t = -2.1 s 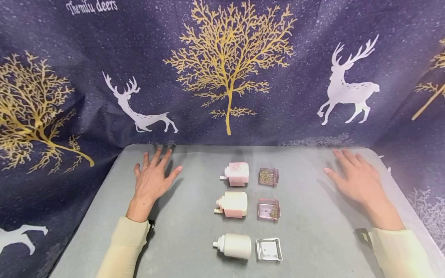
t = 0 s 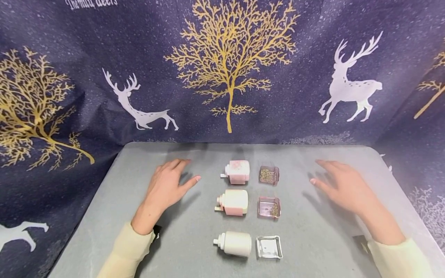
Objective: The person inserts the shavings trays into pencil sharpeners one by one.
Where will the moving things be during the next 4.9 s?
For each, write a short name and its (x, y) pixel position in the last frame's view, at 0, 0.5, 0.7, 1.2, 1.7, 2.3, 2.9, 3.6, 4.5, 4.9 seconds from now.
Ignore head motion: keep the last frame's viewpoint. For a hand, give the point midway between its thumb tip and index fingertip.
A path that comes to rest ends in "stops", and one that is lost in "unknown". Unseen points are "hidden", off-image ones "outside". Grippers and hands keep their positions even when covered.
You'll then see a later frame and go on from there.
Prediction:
left hand: (194, 169) (203, 176) (208, 180) (220, 195) (230, 213) (243, 234) (245, 245) (240, 248) stops
right hand: (314, 170) (301, 179) (297, 183) (288, 196) (281, 209) (272, 229) (273, 244) (277, 251) (273, 252) (267, 253)

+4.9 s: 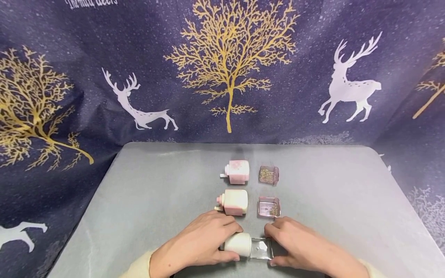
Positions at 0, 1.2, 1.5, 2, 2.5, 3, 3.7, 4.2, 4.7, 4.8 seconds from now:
clear colorless shavings tray: (261, 248) (256, 247) (255, 247) (254, 247) (253, 247) (253, 246) (252, 247) (251, 248) hidden hidden
right hand: (267, 253) (259, 252) (258, 252) (254, 252) (253, 251) (252, 251) (250, 253) (249, 251) stops

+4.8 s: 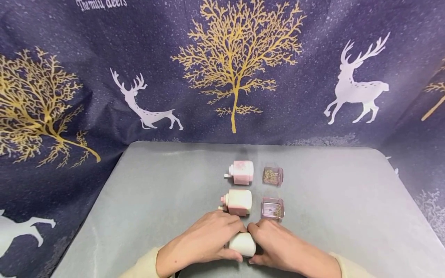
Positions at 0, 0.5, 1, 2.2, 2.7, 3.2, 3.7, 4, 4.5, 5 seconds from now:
left hand: (242, 250) (242, 250) (242, 249) (241, 222) (236, 208) (236, 203) (236, 205) (235, 204) stops
right hand: (251, 252) (250, 251) (250, 252) (260, 233) (266, 215) (271, 208) (271, 211) (272, 214) stops

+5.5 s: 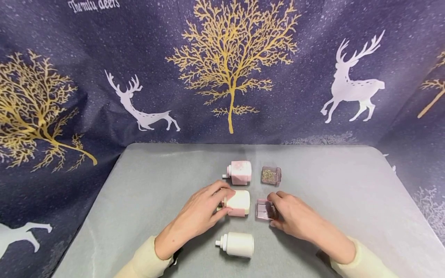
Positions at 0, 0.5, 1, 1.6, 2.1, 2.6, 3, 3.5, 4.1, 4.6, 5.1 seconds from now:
pink translucent tray with few shavings: (266, 210) (263, 210) (260, 210) (255, 211) (255, 211) (255, 210) (255, 211) (255, 210) stops
right hand: (270, 215) (267, 214) (263, 214) (258, 214) (258, 214) (257, 214) (258, 214) (258, 213) (258, 211) stops

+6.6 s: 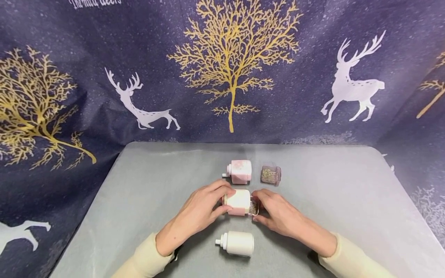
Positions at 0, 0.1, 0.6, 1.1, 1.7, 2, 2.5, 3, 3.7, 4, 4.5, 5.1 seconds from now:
right hand: (252, 208) (252, 208) (251, 209) (250, 209) (248, 212) (248, 211) (246, 211) (244, 210) (244, 209) (245, 209) (254, 198) (262, 187)

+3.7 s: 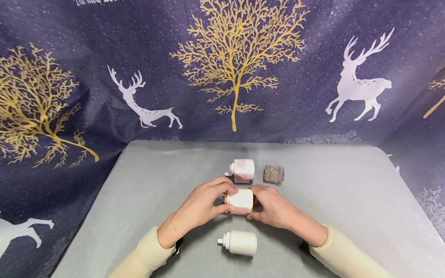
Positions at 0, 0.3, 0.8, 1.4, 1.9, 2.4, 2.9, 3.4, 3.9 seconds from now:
left hand: (235, 202) (235, 203) (235, 201) (234, 198) (234, 183) (236, 167) stops
right hand: (247, 210) (248, 209) (256, 198) (265, 187) (270, 180) (273, 174) stops

